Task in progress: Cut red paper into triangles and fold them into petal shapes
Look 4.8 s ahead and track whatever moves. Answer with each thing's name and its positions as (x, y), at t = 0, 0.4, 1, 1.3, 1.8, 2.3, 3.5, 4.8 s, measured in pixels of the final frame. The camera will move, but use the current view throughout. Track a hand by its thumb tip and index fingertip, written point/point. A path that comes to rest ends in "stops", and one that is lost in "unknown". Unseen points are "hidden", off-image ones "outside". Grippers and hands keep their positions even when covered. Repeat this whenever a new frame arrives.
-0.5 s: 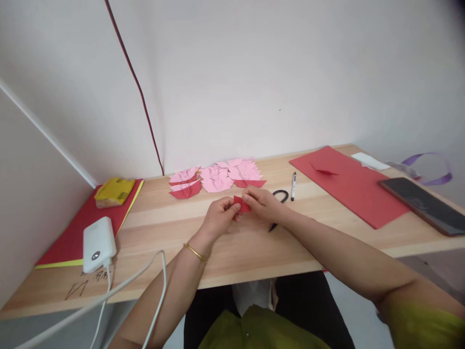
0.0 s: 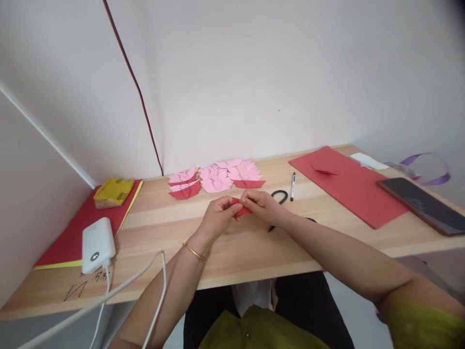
left hand: (243, 205)/(240, 209) (236, 201)/(235, 198) (234, 201)/(232, 204) (234, 201)/(231, 204) (236, 204)/(236, 206) (235, 207)/(236, 208) (237, 205)/(239, 205) (240, 207)/(240, 208)
right hand: (242, 199)/(246, 209) (241, 203)/(245, 206) (244, 201)/(242, 202) (244, 210)/(239, 205) (241, 207)/(242, 206) (242, 205)/(242, 205) (243, 203)/(240, 199) (241, 204)/(243, 202)

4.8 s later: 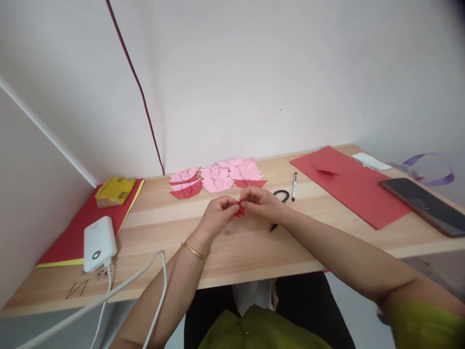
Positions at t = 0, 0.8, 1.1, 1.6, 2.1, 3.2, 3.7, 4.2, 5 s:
left hand: (241, 207)/(241, 207) (239, 203)/(239, 209) (239, 206)/(241, 212) (238, 205)/(238, 211) (235, 198)/(236, 202) (238, 207)/(237, 207) stops
right hand: (242, 204)/(244, 202) (245, 202)/(241, 200) (242, 205)/(245, 208) (245, 202)/(242, 209) (245, 195)/(247, 197) (243, 211)/(241, 208) (241, 206)/(242, 206) (241, 202)/(243, 202) (241, 202)/(243, 207)

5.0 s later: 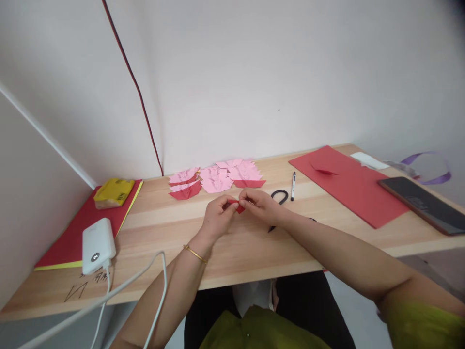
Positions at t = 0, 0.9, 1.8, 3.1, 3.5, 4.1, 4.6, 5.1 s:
small folded red paper: (238, 206) (236, 208) (240, 208) (240, 206) (239, 209) (239, 212) (240, 212) (245, 218)
right hand: (240, 202)/(242, 207) (243, 206)/(241, 207) (241, 203)/(242, 206) (246, 192)/(241, 199) (242, 203)/(245, 208) (240, 207)/(242, 210) (241, 205)/(243, 210) (246, 211)/(248, 216)

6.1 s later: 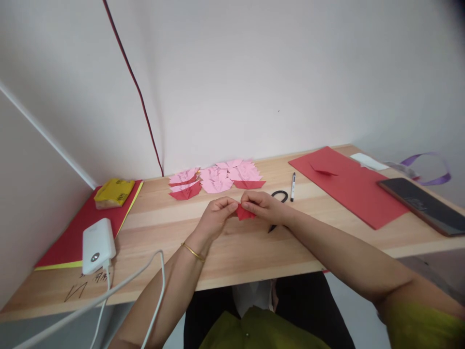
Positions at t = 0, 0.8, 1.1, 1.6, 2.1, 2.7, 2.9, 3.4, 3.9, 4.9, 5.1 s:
small folded red paper: (245, 212) (236, 206) (238, 206) (240, 211) (240, 213) (240, 212) (239, 206) (235, 203) (234, 204) (239, 214) (239, 214)
left hand: (238, 205)/(238, 209) (246, 214)/(245, 212) (247, 215)/(245, 214) (237, 202)/(237, 207) (241, 207)/(238, 209) (238, 204)/(239, 208) (242, 207)/(241, 207) (243, 211)/(240, 206) (243, 214)/(240, 211) (239, 202)/(237, 208) (239, 203)/(238, 210)

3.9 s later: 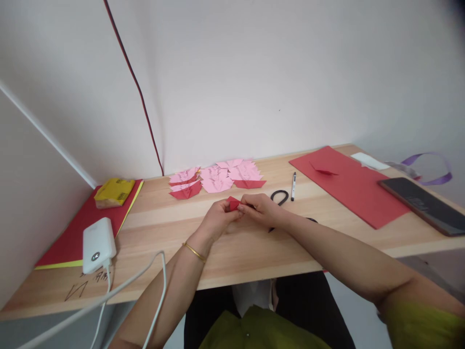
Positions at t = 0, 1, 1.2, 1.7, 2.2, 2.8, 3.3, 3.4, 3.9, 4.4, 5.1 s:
small folded red paper: (235, 204) (239, 213) (240, 214) (241, 212) (238, 208) (238, 207) (239, 209) (238, 210) (241, 212) (240, 211) (239, 208)
left hand: (244, 214)/(241, 211) (239, 202)/(238, 208) (239, 203)/(239, 209) (240, 203)/(238, 207) (239, 204)/(236, 202) (245, 210)/(244, 210) (241, 206)/(238, 206) (240, 205)/(237, 207) (240, 206)/(237, 208) (240, 204)/(237, 209) (237, 202)/(237, 207)

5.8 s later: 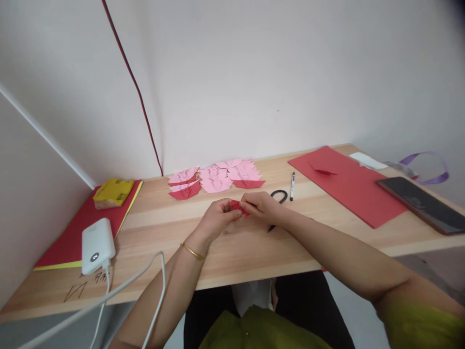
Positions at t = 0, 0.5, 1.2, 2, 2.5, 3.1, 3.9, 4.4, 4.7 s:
left hand: (244, 212)/(242, 209) (242, 209)/(240, 206) (241, 207)/(238, 207) (237, 204)/(234, 207) (239, 203)/(237, 206) (242, 207)/(241, 212) (235, 199)/(236, 205) (240, 206)/(237, 210) (241, 205)/(237, 211)

